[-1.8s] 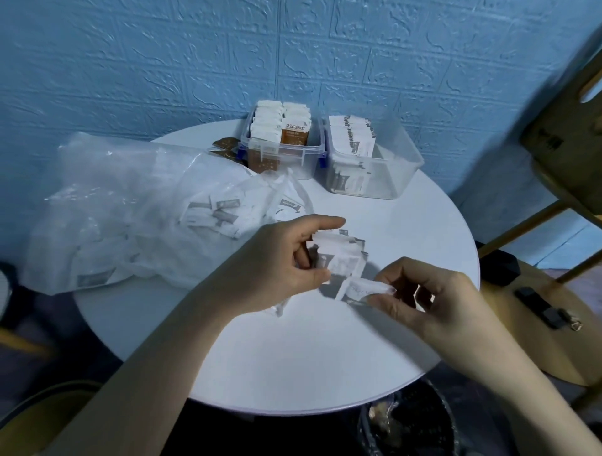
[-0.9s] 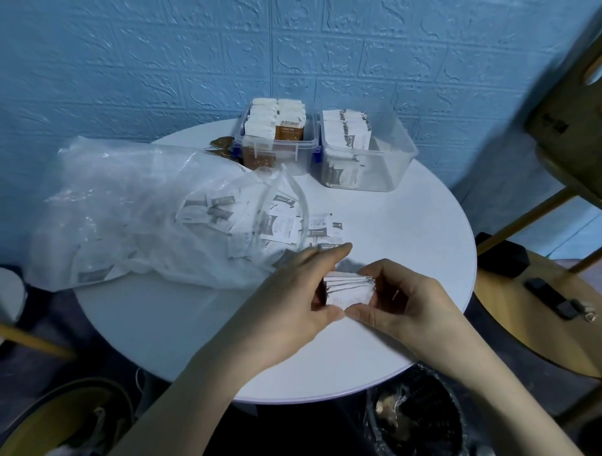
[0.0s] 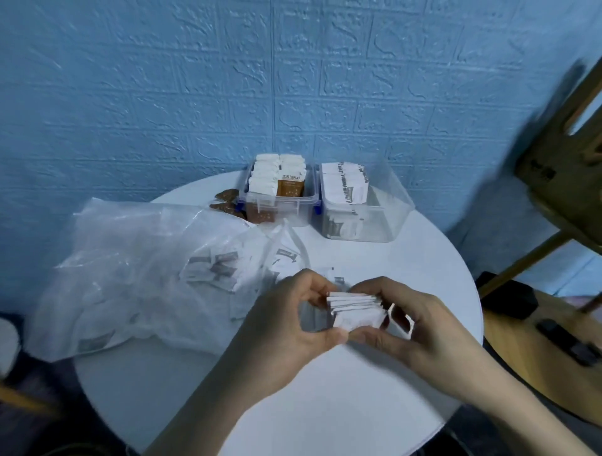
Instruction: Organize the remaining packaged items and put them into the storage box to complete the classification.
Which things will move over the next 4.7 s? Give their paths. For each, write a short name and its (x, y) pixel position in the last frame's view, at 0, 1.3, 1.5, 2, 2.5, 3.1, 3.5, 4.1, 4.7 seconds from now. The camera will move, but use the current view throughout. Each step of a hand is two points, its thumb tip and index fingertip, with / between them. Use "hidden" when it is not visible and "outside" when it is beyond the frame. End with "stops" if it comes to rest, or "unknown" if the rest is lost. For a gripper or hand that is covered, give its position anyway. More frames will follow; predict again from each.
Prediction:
stack of white sugar packets: (357, 311) (356, 195) (359, 196) (357, 189) (355, 189) (359, 193) stops
stack of white sugar packets: hidden hidden hidden hidden hidden hidden hidden (316, 271) (283, 311)
white sugar packet: hidden (332, 318) (332, 318) (332, 318) (332, 318) (332, 318) (332, 318) (332, 318) (345, 311)
left hand: (352, 333)/(339, 299) (339, 240)/(337, 195) (336, 244)/(336, 195) (334, 245)/(336, 193) (334, 247)/(337, 195) (330, 226)/(331, 200) (317, 306)/(312, 304) (324, 283)/(317, 268) (275, 311)/(286, 292)
right hand: (351, 333)/(345, 299) (356, 205)/(354, 191) (356, 205)/(358, 184) (351, 203)/(358, 173) (353, 199)/(350, 189) (341, 214)/(336, 190) (308, 284)/(321, 257) (326, 279)/(324, 274) (327, 323)/(347, 319)

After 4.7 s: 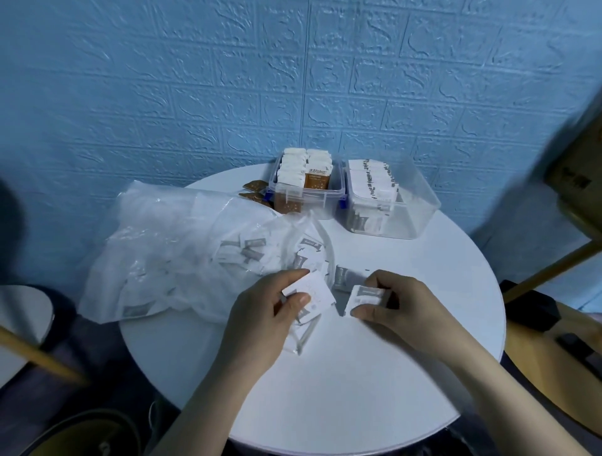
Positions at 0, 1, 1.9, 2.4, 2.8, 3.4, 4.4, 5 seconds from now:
clear plastic bag: (198, 252) (198, 252) (198, 252) (198, 252) (198, 252) (241, 218) (277, 219) (259, 125)
stack of white sugar packets: (310, 294) (319, 314) (339, 323) (346, 320) (342, 318) (336, 254) (317, 152) (351, 65)
white sugar packet: (368, 301) (337, 313) hidden hidden hidden hidden hidden hidden
white sugar packet: (349, 279) (349, 279) (366, 295) hidden hidden hidden hidden hidden
left hand: (302, 295)/(315, 277) (339, 323)/(334, 297) (335, 330)/(338, 288) (335, 324)/(339, 287) (153, 258)/(127, 227) (180, 158)/(202, 122) (200, 157)/(188, 119) (182, 22)/outside
right hand: (351, 311)/(370, 307) (331, 329)/(356, 324) (367, 294)/(371, 293) (332, 327)/(331, 313) (335, 337)/(330, 315) (324, 263)/(327, 252) (310, 156)/(314, 148) (342, 68)/(350, 57)

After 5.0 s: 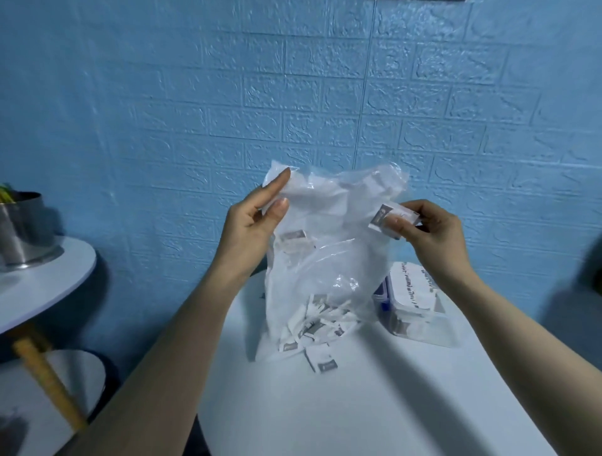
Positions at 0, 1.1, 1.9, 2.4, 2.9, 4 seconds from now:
clear plastic bag: (325, 254) (346, 244) (302, 244) (230, 315) (238, 326) (244, 339)
stack of white sugar packets: (394, 219) (418, 202) (378, 217) (377, 392) (390, 409) outside
left hand: (287, 202)/(286, 169) (308, 294)/(289, 242) (273, 291)/(271, 247) (236, 351)/(211, 316) (268, 356)/(248, 345) outside/(374, 441)
right hand: (387, 219)/(394, 216) (410, 200)/(421, 195) (372, 218)/(380, 214) (364, 391)/(373, 393) (379, 409)/(385, 406) (424, 438)/(430, 415)

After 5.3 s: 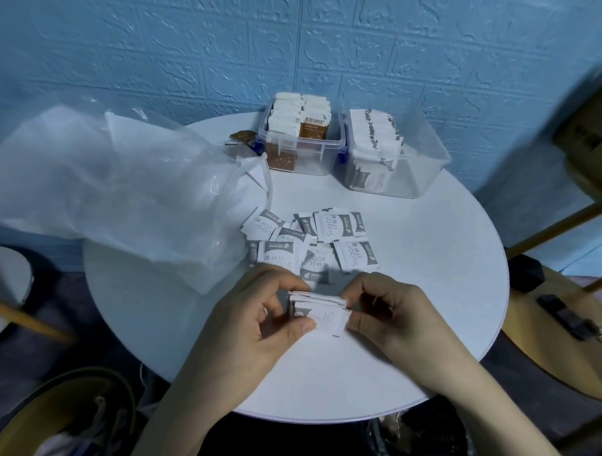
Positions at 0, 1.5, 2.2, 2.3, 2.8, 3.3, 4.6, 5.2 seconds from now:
stack of white sugar packets: (319, 312) (317, 310) (318, 308) (316, 310) (288, 307) (288, 309) (288, 307) (287, 304)
white sugar packet: (356, 255) (356, 255) (320, 285) (307, 290) hidden hidden hidden hidden
white sugar packet: (278, 256) (278, 256) (278, 256) (278, 256) (273, 255) (306, 277) hidden hidden
white sugar packet: hidden hidden hidden hidden hidden (278, 242) (325, 268) (312, 262)
left hand: (311, 324)/(311, 293) (313, 325)/(318, 288) (312, 323)/(312, 275) (312, 323)/(312, 285) (289, 329)/(287, 283) (285, 328)/(282, 273) stops
right hand: (338, 318)/(342, 314) (372, 272)/(381, 255) (337, 288)/(335, 287) (326, 290)/(322, 295) (268, 275)/(285, 246) (315, 289)/(328, 289) (315, 291)/(334, 278) (314, 269)/(324, 262)

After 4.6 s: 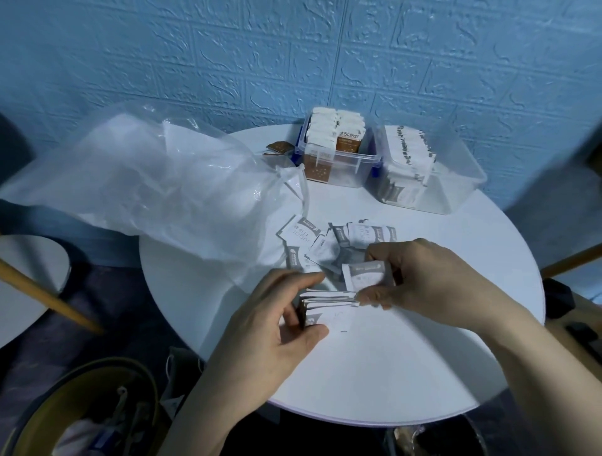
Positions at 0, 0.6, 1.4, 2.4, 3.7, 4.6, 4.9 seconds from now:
stack of white sugar packets: (329, 310) (329, 308) (336, 304) (361, 308) (370, 303) (382, 304) (382, 304)
white sugar packet: (367, 275) (354, 270) hidden hidden hidden hidden hidden
left hand: (328, 329)/(329, 279) (327, 328)/(329, 275) (332, 324)/(339, 268) (372, 333)/(351, 298) (369, 327)/(359, 297) (375, 326)/(370, 287) (370, 323)/(369, 293)
right hand: (353, 298)/(372, 286) (354, 277)/(362, 271) (339, 324)/(339, 309) (370, 321)/(375, 294) (368, 322)/(368, 306) (375, 331)/(370, 287) (373, 323)/(360, 283)

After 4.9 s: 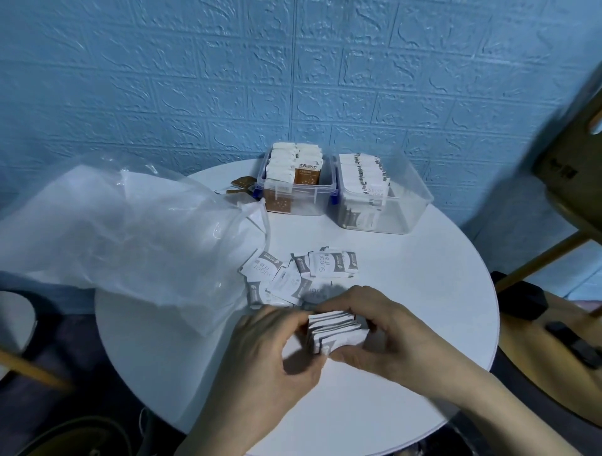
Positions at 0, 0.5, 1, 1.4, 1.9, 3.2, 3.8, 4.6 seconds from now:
stack of white sugar packets: (338, 333) (336, 329) (336, 329) (349, 325) (406, 168) (387, 187) (383, 190) (379, 181)
left hand: (326, 354)/(325, 323) (327, 354)/(322, 329) (322, 354)/(311, 325) (310, 341)/(318, 297) (359, 226)/(356, 198) (354, 233)/(366, 182) stops
right hand: (332, 353)/(315, 314) (329, 347)/(325, 317) (327, 351)/(319, 318) (340, 348)/(328, 310) (394, 185)/(395, 167) (380, 197)/(377, 173) (376, 196)/(381, 172) (373, 202)/(374, 162)

